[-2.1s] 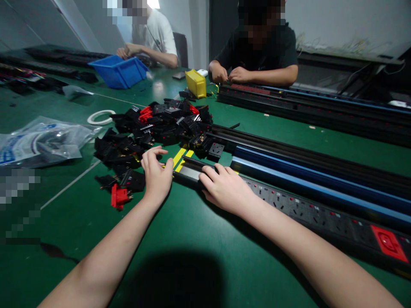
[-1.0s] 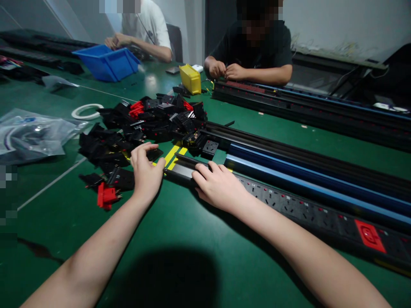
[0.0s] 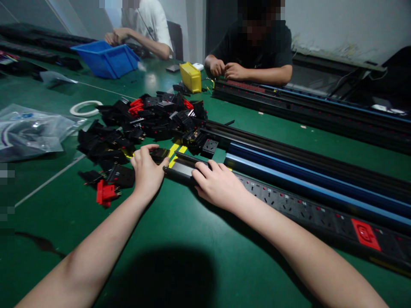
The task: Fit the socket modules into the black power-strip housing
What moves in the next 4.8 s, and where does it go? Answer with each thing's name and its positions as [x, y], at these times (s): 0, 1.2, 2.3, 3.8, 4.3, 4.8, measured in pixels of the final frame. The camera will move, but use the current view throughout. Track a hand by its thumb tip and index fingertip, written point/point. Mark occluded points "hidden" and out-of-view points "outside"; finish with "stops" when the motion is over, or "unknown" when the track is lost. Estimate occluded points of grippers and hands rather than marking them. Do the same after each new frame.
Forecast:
black socket module: [159, 155] [158, 148] [158, 151] [165, 158] [169, 158] [172, 161]
left hand: [167, 159]/[158, 148] [162, 151]/[149, 144] [147, 144]/[151, 141] [157, 148]/[167, 147] [162, 148]/[171, 147] [173, 154]/[176, 147]

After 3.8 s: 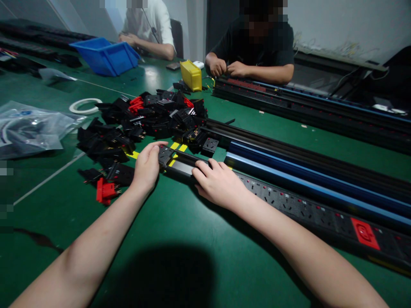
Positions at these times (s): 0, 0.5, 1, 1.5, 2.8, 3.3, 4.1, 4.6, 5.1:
black socket module: [165, 157] [169, 157] [172, 160] [177, 162] [189, 168] [190, 165] hidden hidden hidden
left hand: [157, 146]/[167, 145] [162, 146]/[171, 145] [173, 152]/[177, 145] [177, 155]/[178, 146] [174, 158]/[183, 157] [167, 153]/[163, 146] [169, 153]/[166, 148] [161, 154]/[166, 155] [164, 155]/[171, 156]
right hand: [199, 182]/[196, 175] [198, 182]/[196, 176] [199, 183]/[193, 168] [199, 184]/[203, 157] [198, 185]/[197, 157] [201, 192]/[179, 167] [198, 182]/[193, 175] stops

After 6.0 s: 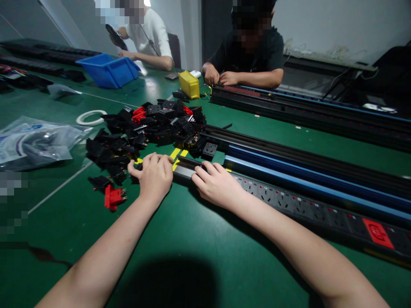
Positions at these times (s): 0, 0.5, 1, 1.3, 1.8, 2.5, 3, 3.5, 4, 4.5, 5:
black socket module: [136, 172] [141, 170] [155, 163] [156, 161] [159, 158] [166, 161] [169, 162] [173, 164] stops
left hand: [168, 161]/[174, 163] [170, 161]/[174, 160] [158, 166]/[166, 158] [161, 162]/[164, 156] [165, 156]/[162, 147] [164, 152]/[167, 149] [166, 152]/[171, 149] [169, 154]/[175, 151] [174, 157]/[177, 151] stops
right hand: [199, 185]/[196, 181] [199, 184]/[196, 180] [199, 185]/[196, 180] [199, 184]/[196, 180] [199, 185]/[196, 181] [199, 185]/[197, 180] [199, 185]/[196, 180] [198, 185]/[196, 180] [200, 186]/[199, 161] stops

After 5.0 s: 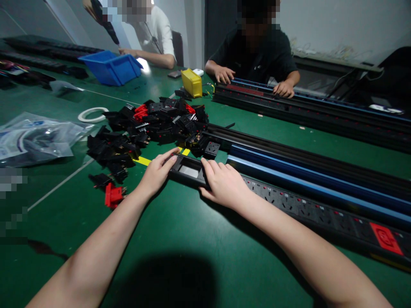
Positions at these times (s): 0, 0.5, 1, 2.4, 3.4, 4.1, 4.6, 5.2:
black socket module: [176, 164] [181, 167] [188, 168] [197, 168] stops
red socket module: [114, 196] [114, 196] [114, 196] [114, 196] [113, 185] [163, 166] stops
black socket module: [101, 180] [101, 180] [101, 180] [101, 180] hidden hidden [134, 164] [134, 171]
left hand: [177, 156]/[179, 149] [180, 159]/[178, 152] [186, 162]/[179, 164] [181, 157]/[184, 156] [131, 177]/[113, 159] [153, 148]/[141, 136] [150, 153]/[161, 147] [157, 152]/[166, 150]
right hand: [202, 186]/[203, 160] [202, 186]/[203, 159] [202, 186]/[203, 159] [204, 186]/[189, 163] [204, 188]/[184, 172] [203, 190]/[187, 172] [204, 189]/[190, 174] [203, 189]/[187, 170]

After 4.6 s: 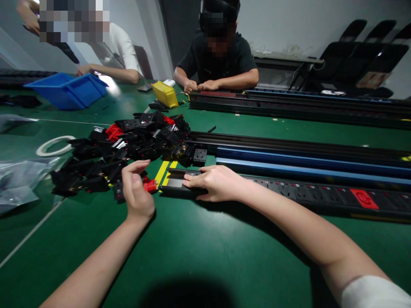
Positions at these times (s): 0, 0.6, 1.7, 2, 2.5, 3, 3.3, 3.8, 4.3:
red socket module: [149, 186] [151, 184] [148, 179] [150, 176] [155, 171] [156, 169] [154, 172] [155, 174] [157, 175]
black socket module: [119, 191] [120, 198] [116, 200] stops
left hand: [135, 174]/[146, 165] [143, 172]/[152, 167] [144, 176]/[137, 172] [148, 174]/[136, 170] [161, 170]/[148, 166] [156, 165]/[150, 158] [154, 167]/[150, 163] [156, 168]/[154, 164] [156, 169]/[159, 164]

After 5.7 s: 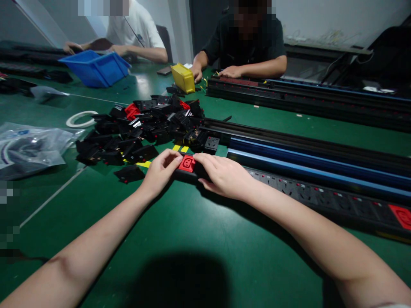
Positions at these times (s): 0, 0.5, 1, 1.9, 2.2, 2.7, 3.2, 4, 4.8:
red socket module: [187, 163] [189, 163] [190, 163] [201, 165] stops
black socket module: [145, 154] [145, 154] [145, 154] [145, 154] [145, 154] [152, 155] [159, 156] [158, 152] [167, 151]
left hand: [183, 157]/[181, 159] [176, 154]/[175, 154] [177, 155]/[176, 154] [178, 156]/[176, 156] [177, 156]/[176, 156] [170, 157]/[167, 150] [167, 155]/[170, 153] [165, 157]/[151, 142] [169, 157]/[160, 147]
right hand: [201, 179]/[193, 159] [200, 181]/[184, 164] [204, 179]/[182, 169] [200, 190]/[198, 174] stops

